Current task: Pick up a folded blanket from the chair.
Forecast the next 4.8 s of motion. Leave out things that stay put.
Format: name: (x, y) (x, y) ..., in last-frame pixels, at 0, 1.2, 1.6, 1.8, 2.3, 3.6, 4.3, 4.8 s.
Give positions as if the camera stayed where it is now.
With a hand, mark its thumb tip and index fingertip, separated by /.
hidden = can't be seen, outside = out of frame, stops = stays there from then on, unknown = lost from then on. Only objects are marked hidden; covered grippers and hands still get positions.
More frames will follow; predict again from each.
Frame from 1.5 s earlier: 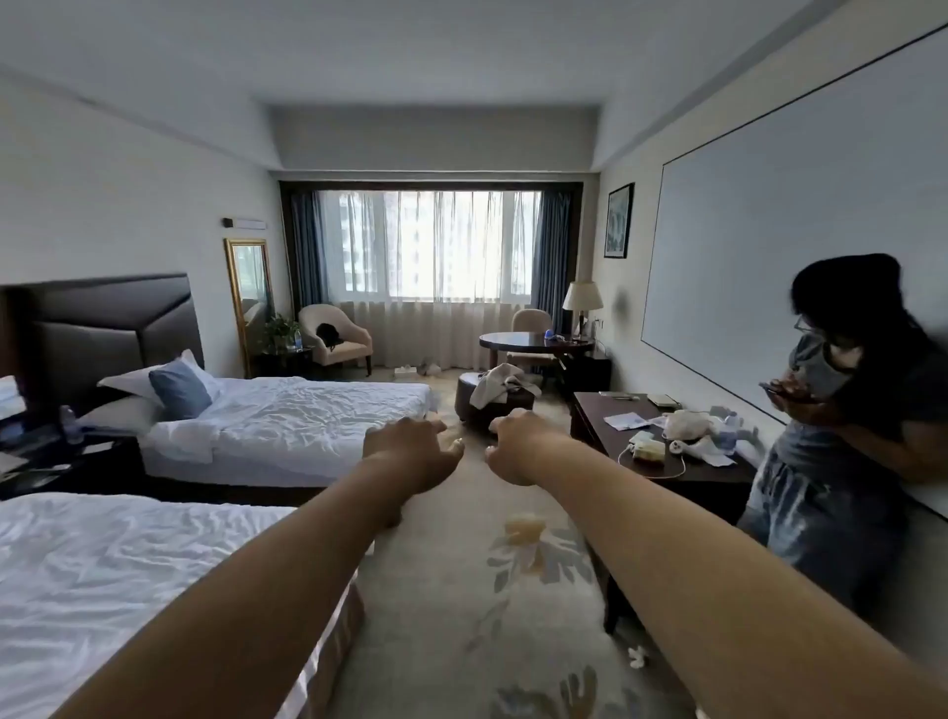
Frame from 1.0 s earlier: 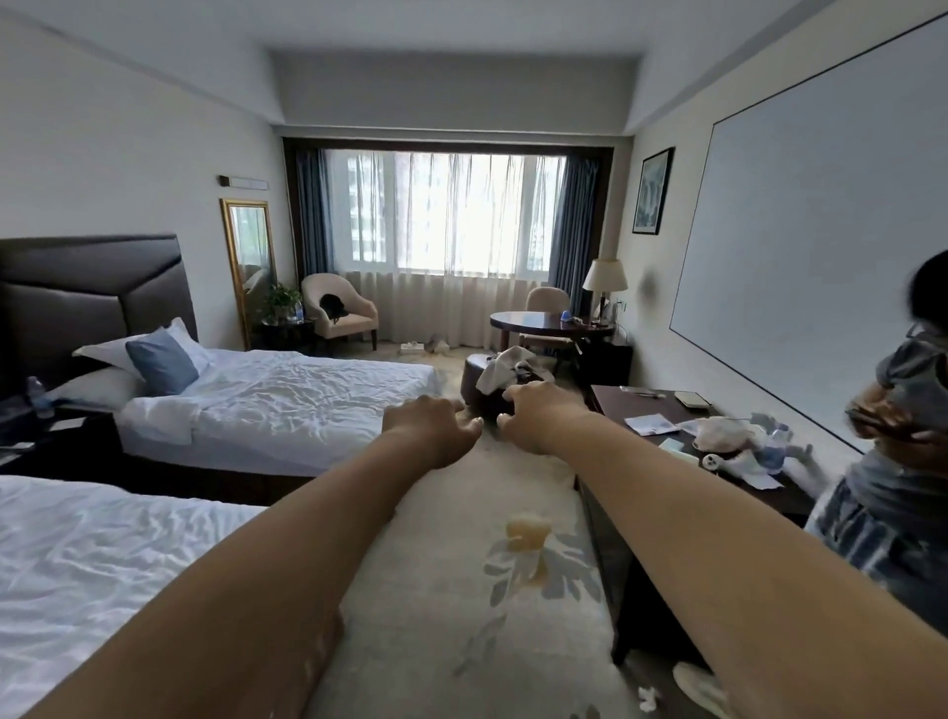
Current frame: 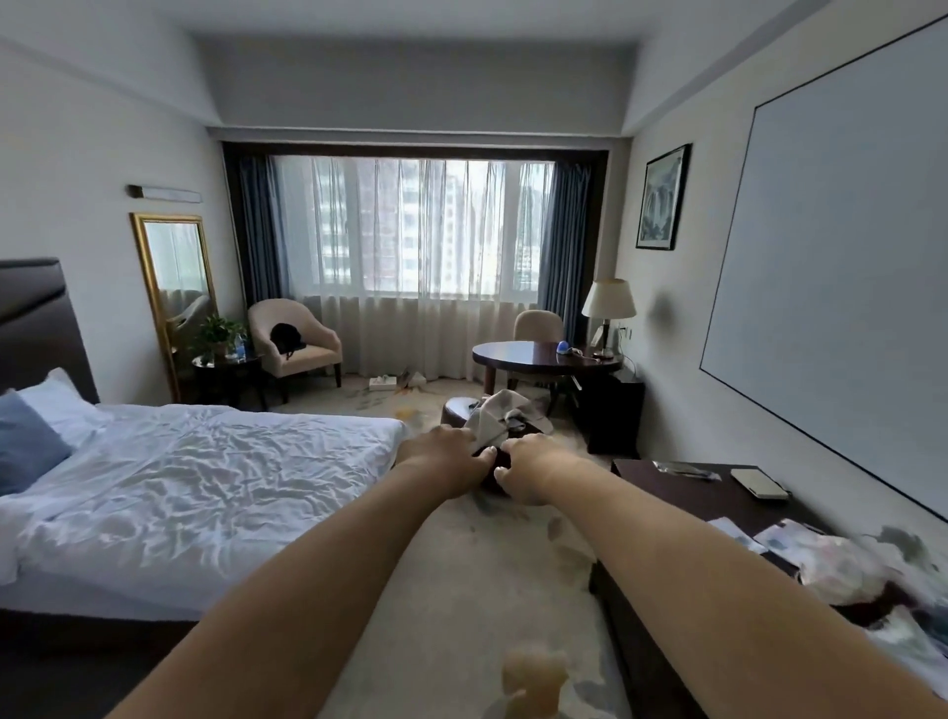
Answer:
blue-gray blanket with red stripe: (502, 415) (502, 415) (502, 415) (502, 415) (502, 415) (501, 411) (503, 417) (504, 394)
left hand: (498, 448)/(473, 446) (495, 330)/(491, 332) (494, 316)/(490, 319) (491, 315)/(487, 319) (493, 314)/(491, 317) (500, 389)/(497, 391) (495, 391)/(499, 392) (499, 367)/(499, 371)
right hand: (497, 468)/(504, 452) (503, 333)/(504, 330) (504, 315)/(507, 316) (498, 316)/(501, 317) (499, 313)/(502, 315) (507, 387)/(506, 386) (510, 395)/(509, 396) (511, 374)/(505, 376)

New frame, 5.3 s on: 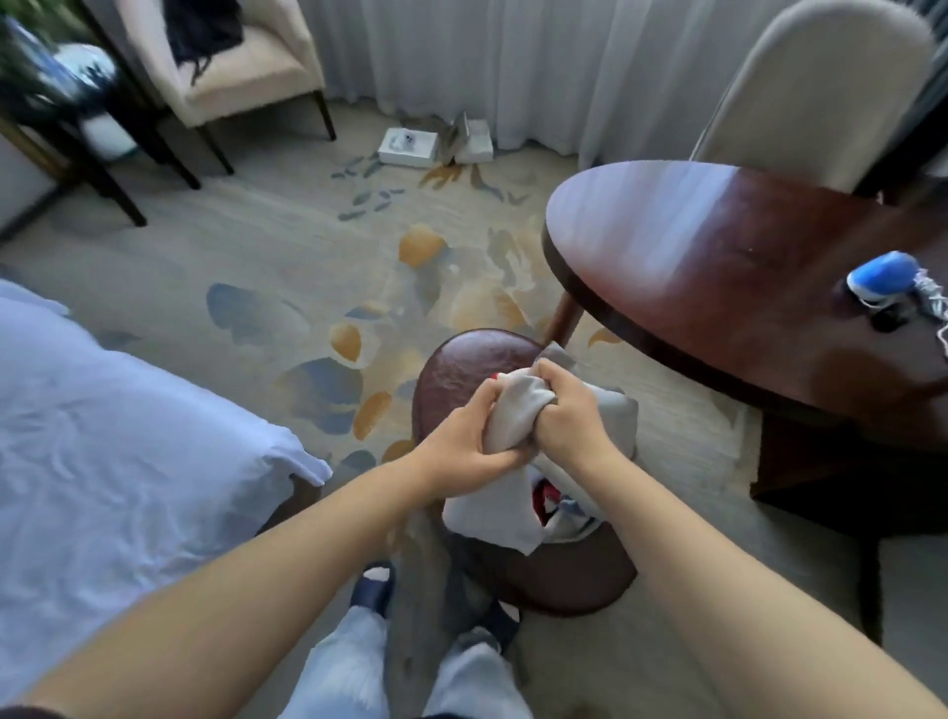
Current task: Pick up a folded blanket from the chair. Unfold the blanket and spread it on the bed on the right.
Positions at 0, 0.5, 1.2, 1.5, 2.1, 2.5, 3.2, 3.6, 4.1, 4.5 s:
blue-gray blanket with red stripe: (521, 467) (302, 537) outside outside outside outside outside outside outside outside
left hand: (538, 446)/(525, 390) (190, 500)/(208, 458) unknown
right hand: (527, 392)/(523, 403) (114, 473)/(41, 485) unknown

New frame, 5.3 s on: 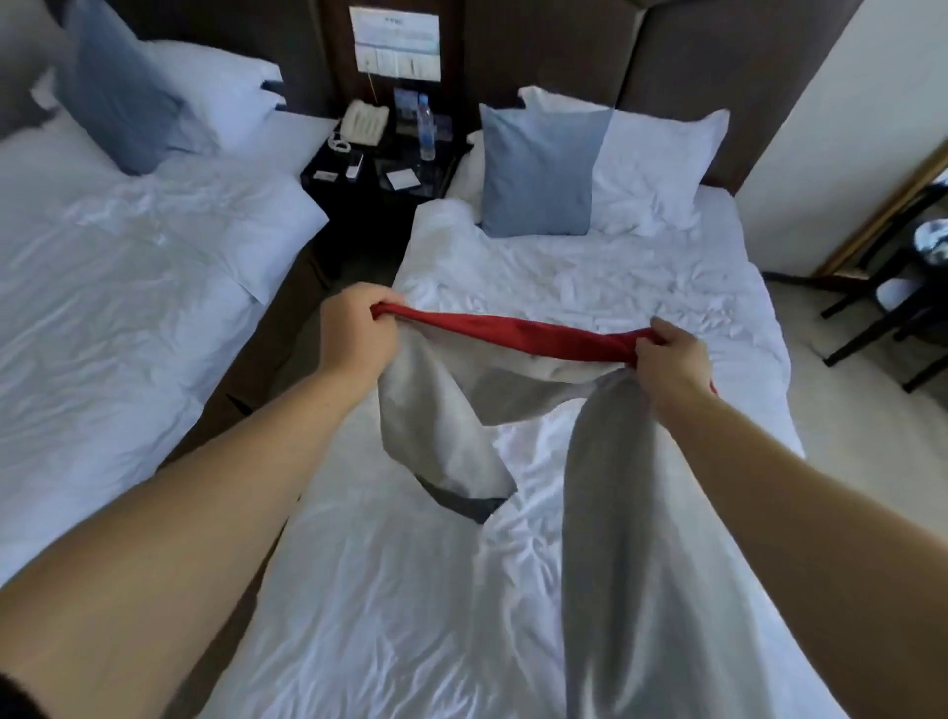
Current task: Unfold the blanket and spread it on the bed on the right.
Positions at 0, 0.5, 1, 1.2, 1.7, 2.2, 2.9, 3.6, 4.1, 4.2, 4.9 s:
blue-gray blanket with red stripe: (578, 415) (629, 156) (522, 421) (498, 458) (493, 508) (489, 511) (470, 515) (410, 520) (399, 517) (400, 513) (347, 510)
left hand: (375, 319)/(404, 305) (341, 112)/(375, 103) (370, 394)/(395, 378) (393, 479)/(406, 457) (432, 636)/(452, 598) (369, 566)/(371, 533) (367, 551)/(354, 522) (246, 595)/(239, 567) (302, 531)/(302, 524) (306, 539)/(306, 530) (206, 573)/(203, 552)
right hand: (650, 341)/(656, 313) (761, 11)/outside (602, 400)/(608, 365) (572, 503)/(589, 461) (553, 649)/(568, 608) (500, 590)/(493, 556) (387, 561)/(390, 535) (334, 563)/(334, 540) (307, 550)/(299, 523) (305, 532)/(306, 525) (267, 531)/(260, 517)

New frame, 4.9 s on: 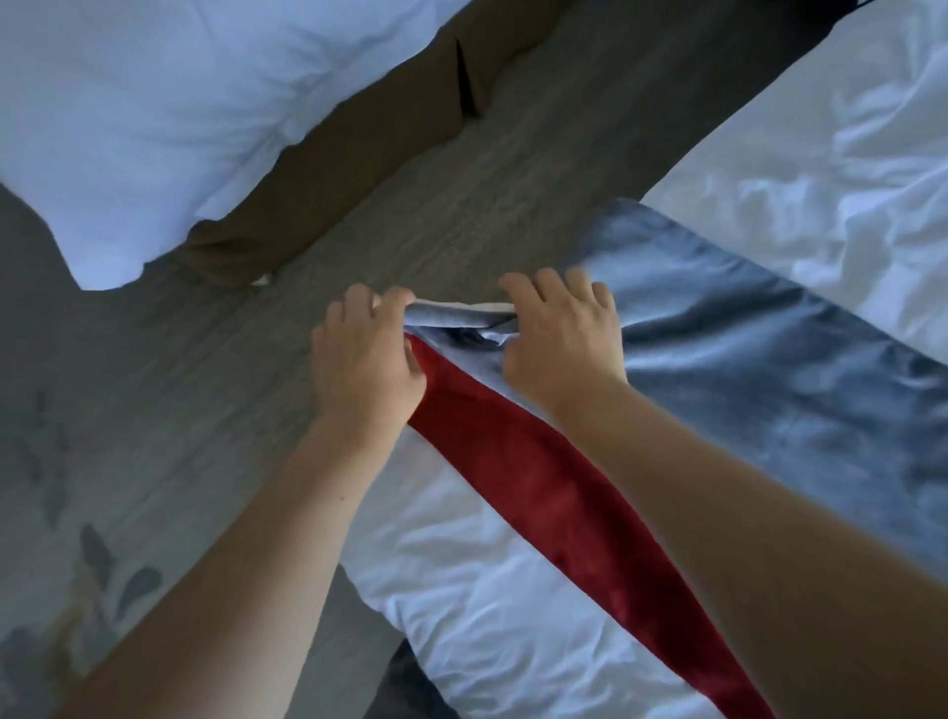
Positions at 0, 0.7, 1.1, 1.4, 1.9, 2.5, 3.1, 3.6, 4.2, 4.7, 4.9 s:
blue-gray blanket with red stripe: (726, 408) (742, 413) (745, 399) (757, 423) (739, 447) (742, 475) (865, 527) (882, 570) (901, 614) (933, 619) outside
left hand: (396, 342)/(401, 301) (543, 308)/(535, 277) (447, 264)/(433, 223) (464, 319)/(453, 295) (462, 404)/(471, 375) (438, 448)/(441, 425) outside/(746, 691) outside outside outside outside
right hand: (525, 334)/(516, 297) (555, 361)/(574, 275) (553, 367)/(557, 326) (527, 368)/(546, 327) (537, 449)/(540, 451) (586, 511)/(570, 504) outside/(782, 688) outside outside outside outside

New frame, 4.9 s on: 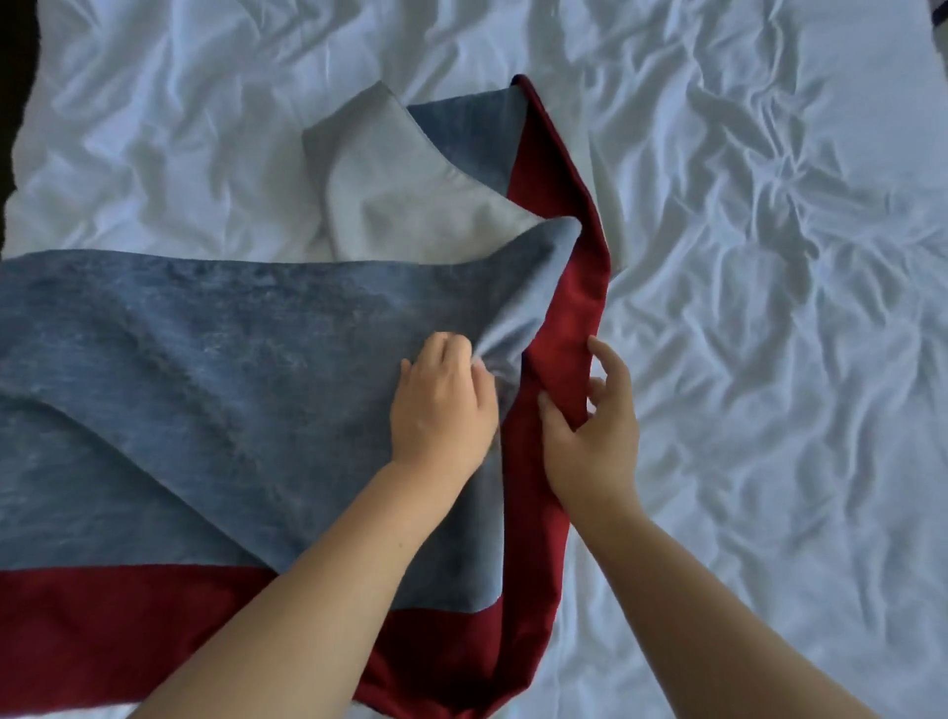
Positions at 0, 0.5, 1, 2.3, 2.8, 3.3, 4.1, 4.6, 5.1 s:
blue-gray blanket with red stripe: (341, 393) (436, 419) (417, 411) (605, 448) (562, 434) (658, 423) (786, 442) (811, 458) (764, 399)
left hand: (474, 360)/(473, 374) (587, 459)/(598, 432) (593, 464)/(564, 423) (860, 555)/(870, 496) (809, 433)/(802, 423) (841, 385)/(845, 332) outside outside outside
right hand: (549, 399)/(586, 343) (699, 493)/(702, 443) (599, 251)/(610, 231) (897, 438)/(923, 394) (733, 306)/(702, 275) (937, 311)/(910, 295) outside outside outside

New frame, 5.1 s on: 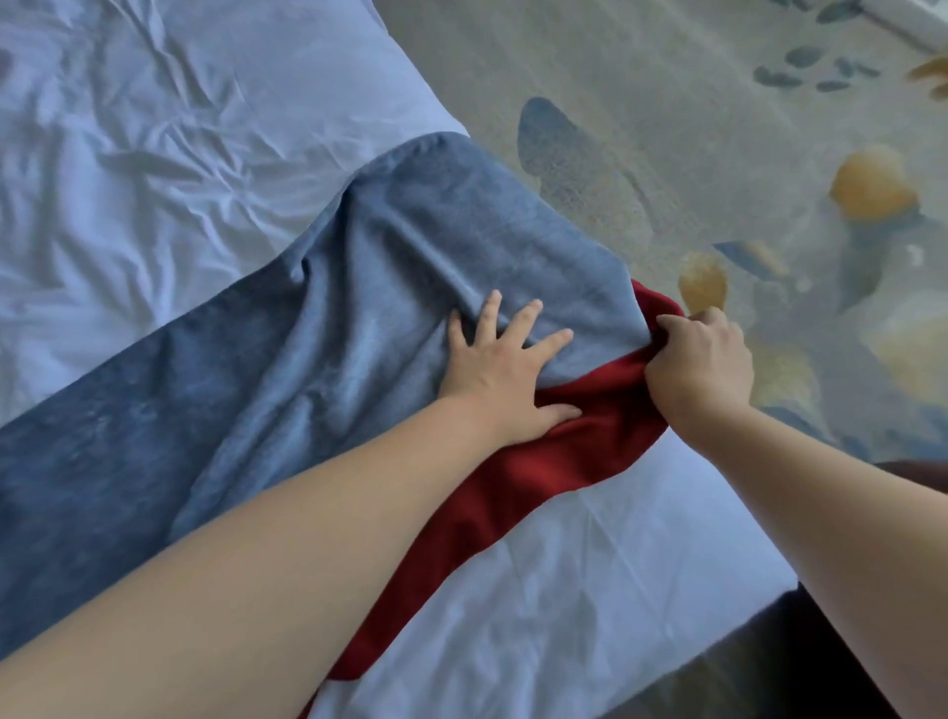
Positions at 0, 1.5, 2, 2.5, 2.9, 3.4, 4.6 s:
blue-gray blanket with red stripe: (326, 400) (391, 363) (422, 347) (397, 366) (269, 484) (213, 532) (193, 491)
left hand: (581, 409)/(565, 324) (640, 331)/(614, 331) (645, 327)/(625, 336) (631, 337)/(619, 328) (533, 398)/(503, 357) (99, 408)/(85, 375) (7, 359)/outside
right hand: (672, 354)/(659, 337) (623, 336)/(619, 318) (702, 362)/(696, 358) (634, 314)/(611, 321) (520, 349)/(495, 339) (215, 287)/(195, 253) (249, 205)/(268, 194)

